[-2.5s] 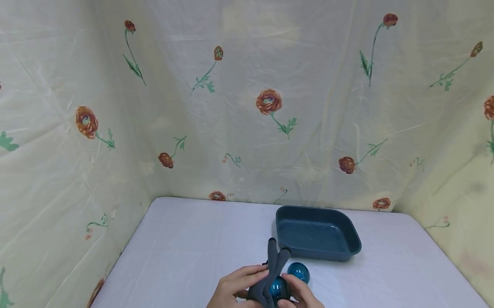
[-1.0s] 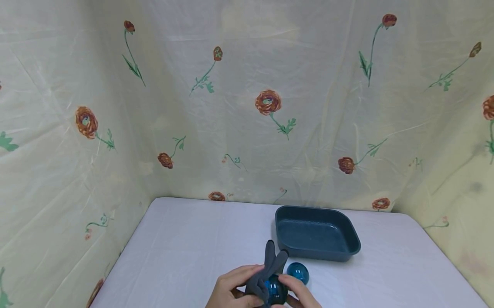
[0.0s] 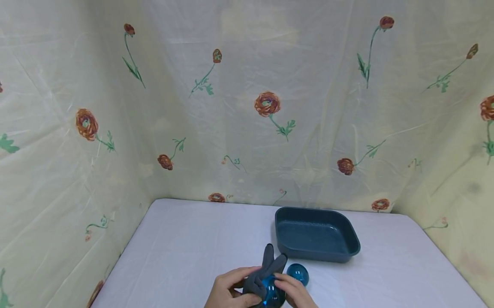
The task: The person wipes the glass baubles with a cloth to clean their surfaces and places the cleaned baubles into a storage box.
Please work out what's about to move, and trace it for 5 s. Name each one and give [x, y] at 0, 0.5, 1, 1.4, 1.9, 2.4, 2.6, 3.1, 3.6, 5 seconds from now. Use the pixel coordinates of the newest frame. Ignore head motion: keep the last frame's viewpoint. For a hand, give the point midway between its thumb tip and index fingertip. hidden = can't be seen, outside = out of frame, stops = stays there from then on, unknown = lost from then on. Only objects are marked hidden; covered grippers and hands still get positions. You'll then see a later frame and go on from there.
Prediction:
blue glass bauble: [272, 292] [272, 293] [273, 293] [273, 290] [277, 287] [286, 275] [291, 268] [299, 252] [300, 246] [300, 237]
left hand: [269, 270] [268, 269] [268, 268] [267, 267] [266, 266] [262, 262] stops
right hand: [280, 286] [278, 284] [278, 283] [280, 282] [281, 278] [289, 264] [293, 257] [303, 243] [303, 236] [302, 227]

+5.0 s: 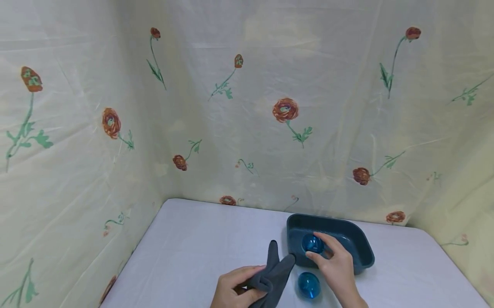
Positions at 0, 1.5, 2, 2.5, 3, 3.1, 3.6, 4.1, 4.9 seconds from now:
blue glass bauble: [313, 245] [309, 244] [309, 243] [307, 245] [307, 245] [307, 245] [307, 246] [306, 247] [300, 247]

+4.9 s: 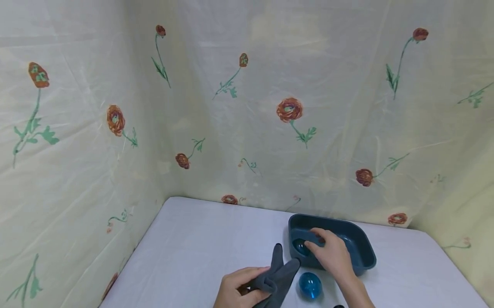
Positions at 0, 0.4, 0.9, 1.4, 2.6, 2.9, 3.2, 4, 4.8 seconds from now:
blue glass bauble: [310, 285] [310, 285] [310, 285] [310, 285] [311, 283] [311, 283] [312, 285] [308, 284] [305, 274]
right hand: [313, 230] [317, 228] [319, 235] [318, 245] [311, 272] [309, 275] [309, 277] [307, 275] [305, 263]

